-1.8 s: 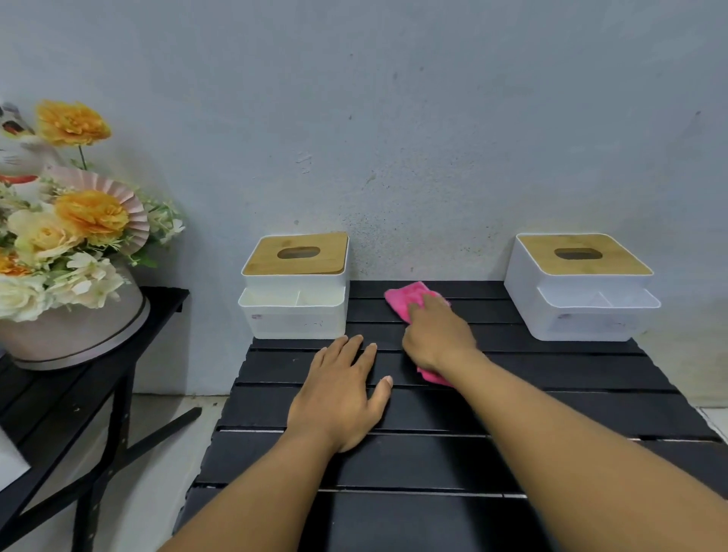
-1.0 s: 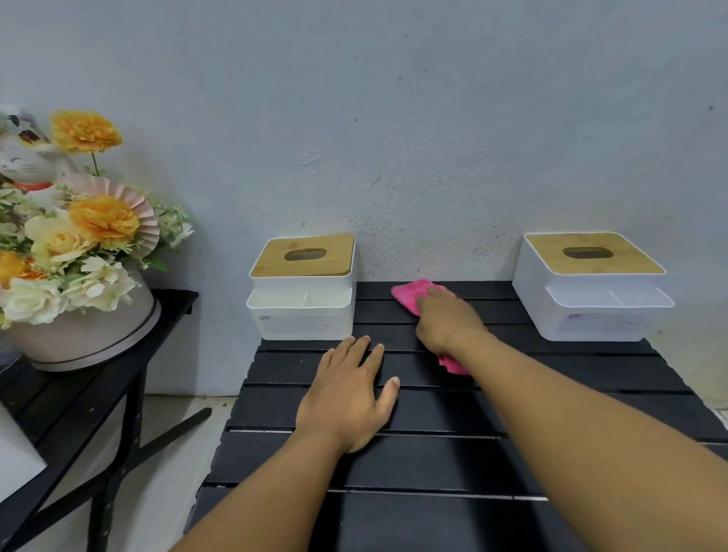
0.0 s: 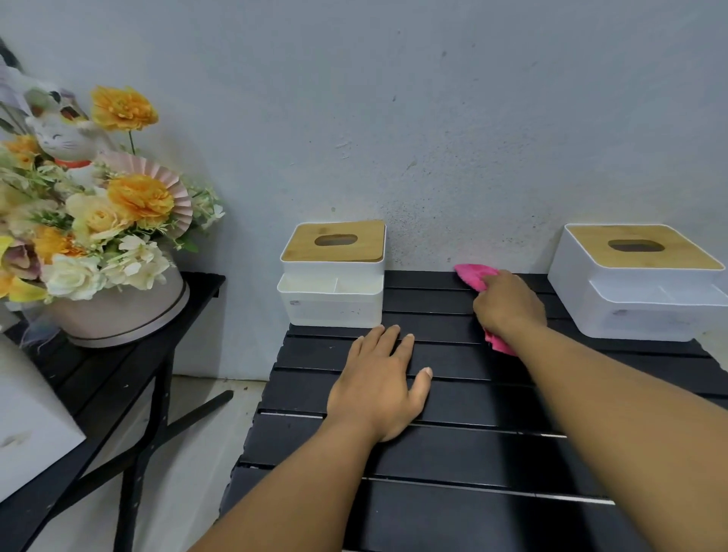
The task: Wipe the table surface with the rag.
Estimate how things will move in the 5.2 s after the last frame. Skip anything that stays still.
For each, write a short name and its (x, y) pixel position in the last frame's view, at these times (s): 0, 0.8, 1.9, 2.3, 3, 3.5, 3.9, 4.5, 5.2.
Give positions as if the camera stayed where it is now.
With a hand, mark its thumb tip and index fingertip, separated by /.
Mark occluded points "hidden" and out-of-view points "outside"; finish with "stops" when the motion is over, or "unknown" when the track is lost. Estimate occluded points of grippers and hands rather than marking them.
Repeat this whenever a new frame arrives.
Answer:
pink rag: (491, 302) (504, 327) (540, 365) (541, 395) (553, 405) (560, 414) (608, 422) (608, 422) (602, 421)
white tissue box with wooden lid: (334, 274) (334, 274) (334, 274) (334, 274) (337, 271) (409, 275) (484, 276) (509, 278) (517, 277)
left hand: (426, 365)/(409, 328) (427, 364)/(410, 326) (428, 367)/(409, 330) (427, 367)/(411, 341) (322, 302)/(320, 294) (409, 300)/(404, 297) (486, 299)/(482, 298) (483, 299)/(479, 301) (404, 340)/(396, 314)
right hand: (495, 302)/(476, 277) (500, 327)/(498, 308) (536, 371)/(527, 336) (543, 396)/(505, 356) (551, 402)/(511, 360) (569, 420)/(539, 398) (613, 421)/(594, 407) (611, 416)/(592, 393) (602, 419)/(565, 370)

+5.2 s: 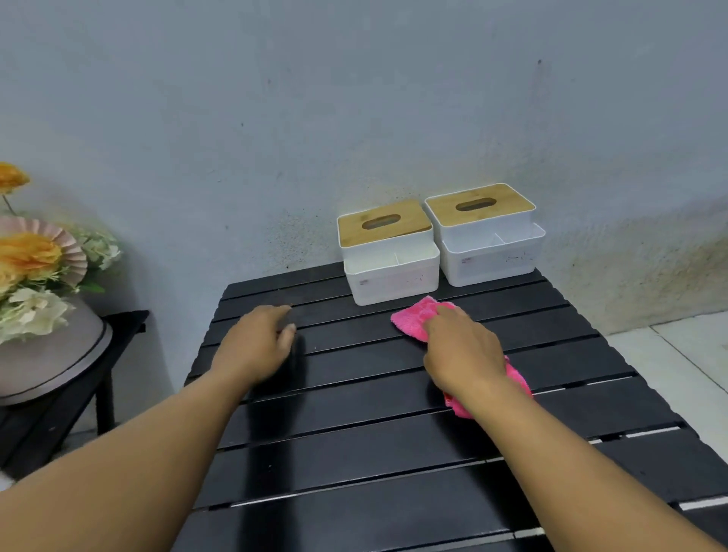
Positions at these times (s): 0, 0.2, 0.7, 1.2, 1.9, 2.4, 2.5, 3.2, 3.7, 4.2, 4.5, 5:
pink rag: (450, 348) (389, 354) (346, 347) (306, 297) (307, 326) (310, 325) (309, 318) (307, 309) (299, 304) (308, 303) (301, 303) (271, 305)
left hand: (293, 325)/(289, 306) (264, 348)/(254, 332) (257, 348)/(253, 338) (256, 349)/(251, 334) (254, 349)/(248, 331) (257, 348)/(249, 328) (255, 347)/(247, 328) (251, 346)/(246, 326) (239, 348)/(241, 328) (245, 346)/(239, 330) (235, 349)/(243, 337) (240, 355)/(246, 347)
right hand: (447, 346)/(423, 316) (389, 346)/(345, 314) (338, 345)/(328, 342) (304, 300)/(301, 294) (295, 333)/(288, 313) (301, 323)/(291, 308) (301, 315)/(289, 299) (299, 303)/(288, 290) (290, 302)/(277, 290) (297, 308)/(292, 290) (288, 309)/(283, 292) (264, 302)/(247, 293)

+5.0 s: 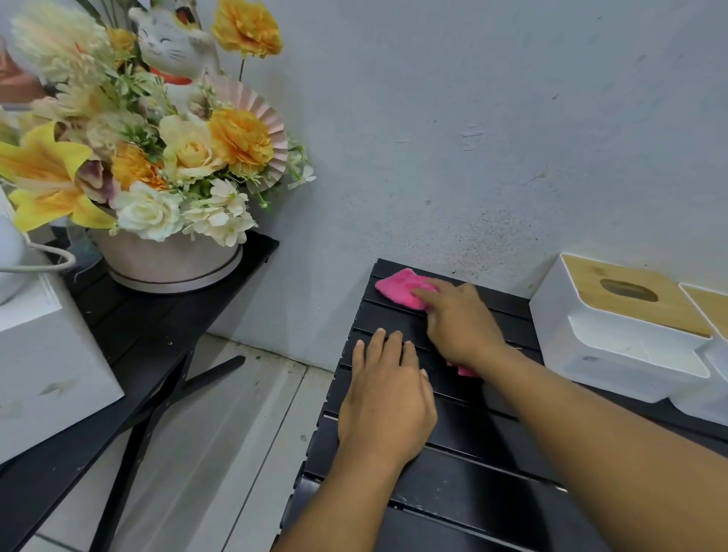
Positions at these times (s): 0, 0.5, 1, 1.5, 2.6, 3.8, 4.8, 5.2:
pink rag: (437, 314) (398, 298) (429, 304) (486, 336) (447, 314) (486, 361) (486, 351) (472, 376)
right hand: (433, 308)/(413, 285) (395, 286)/(362, 268) (427, 294)/(403, 274) (474, 325)/(483, 308) (436, 300)/(423, 284) (473, 342)/(470, 346) (474, 340)/(497, 308) (460, 366)/(479, 327)

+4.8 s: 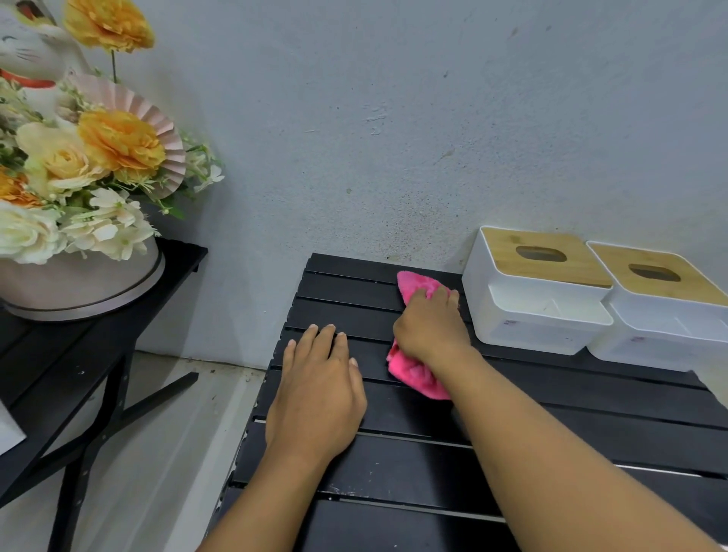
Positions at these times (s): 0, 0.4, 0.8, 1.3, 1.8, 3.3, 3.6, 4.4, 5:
pink rag: (422, 330) (406, 357) (423, 332) (407, 375) (400, 336) (397, 349) (415, 331) (353, 359) (388, 348)
left hand: (350, 359)/(342, 333) (346, 358)/(340, 337) (347, 355)/(341, 332) (347, 357)/(340, 338) (335, 386)/(319, 362) (305, 405)/(285, 361) (299, 414)/(286, 359) (304, 403)/(286, 358) (306, 405)/(288, 362)
right hand: (408, 320)/(429, 286) (393, 349)/(410, 308) (413, 325)/(425, 295) (396, 363)/(406, 318) (394, 328)/(395, 293) (398, 341)/(374, 313) (411, 322)/(413, 305) (352, 349)/(328, 323) (381, 353)/(360, 312)

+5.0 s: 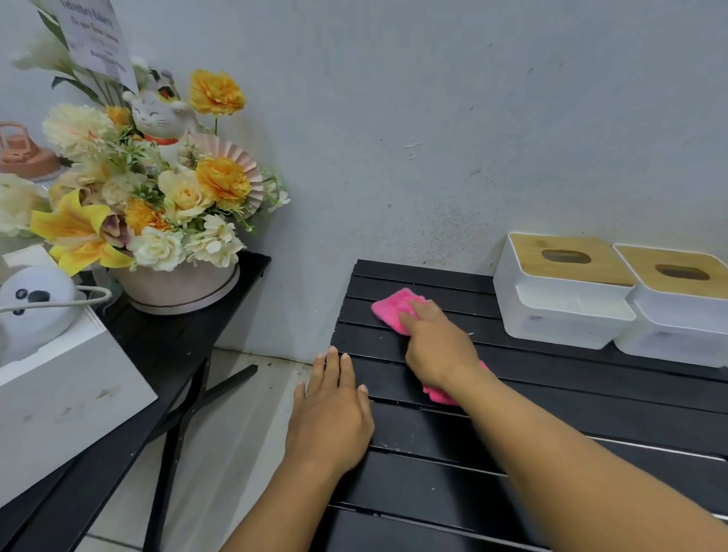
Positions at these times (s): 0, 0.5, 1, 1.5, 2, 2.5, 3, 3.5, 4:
pink rag: (425, 339) (452, 381) (419, 373) (467, 369) (459, 405) (430, 358) (431, 425) (378, 376) (364, 398)
left hand: (359, 382)/(343, 349) (358, 382)/(342, 347) (359, 382)/(343, 348) (359, 382)/(343, 348) (358, 384)/(343, 350) (337, 405)/(336, 368) (319, 410)/(328, 429) (312, 418)/(328, 416) (313, 414)/(329, 416)
right hand: (419, 344)/(401, 309) (448, 373)/(421, 344) (414, 370)/(389, 340) (465, 361)/(453, 326) (461, 393)/(433, 359) (428, 354)/(417, 320) (433, 418)/(399, 383) (373, 372)/(350, 341) (358, 390)/(338, 365)

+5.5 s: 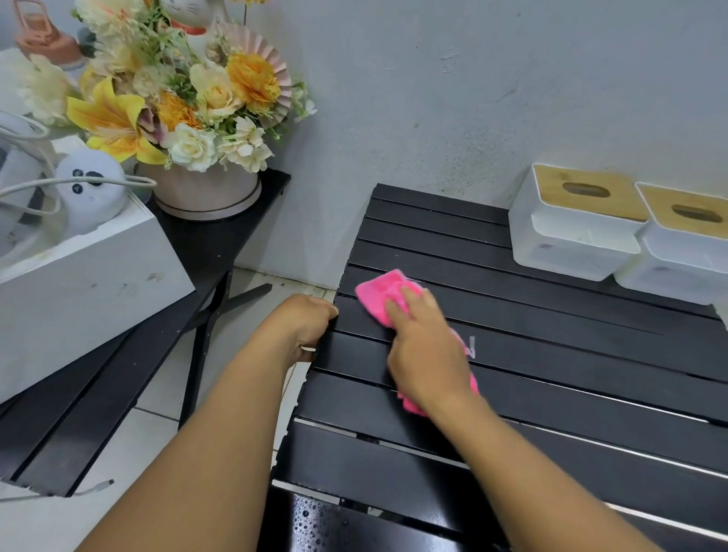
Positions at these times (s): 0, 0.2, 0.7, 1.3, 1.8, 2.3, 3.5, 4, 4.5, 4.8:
pink rag: (412, 333) (390, 356) (437, 317) (374, 307) (442, 306) (408, 318) (404, 349) (389, 355) (432, 410) (375, 349)
left hand: (334, 315)/(348, 315) (342, 313)/(352, 317) (333, 316)/(346, 314) (337, 310)/(350, 315) (334, 311)/(347, 315) (336, 314)/(349, 316) (320, 354)/(330, 358) (314, 363)/(323, 368) (316, 361)/(327, 365) (315, 362)/(323, 373)
right hand: (410, 342)/(391, 296) (391, 352)/(362, 316) (440, 322)/(419, 285) (376, 303)/(354, 273) (443, 311)/(420, 274) (411, 313)/(386, 281) (404, 342)/(371, 317) (386, 345)/(354, 319) (439, 413)/(397, 383) (371, 340)/(338, 312)

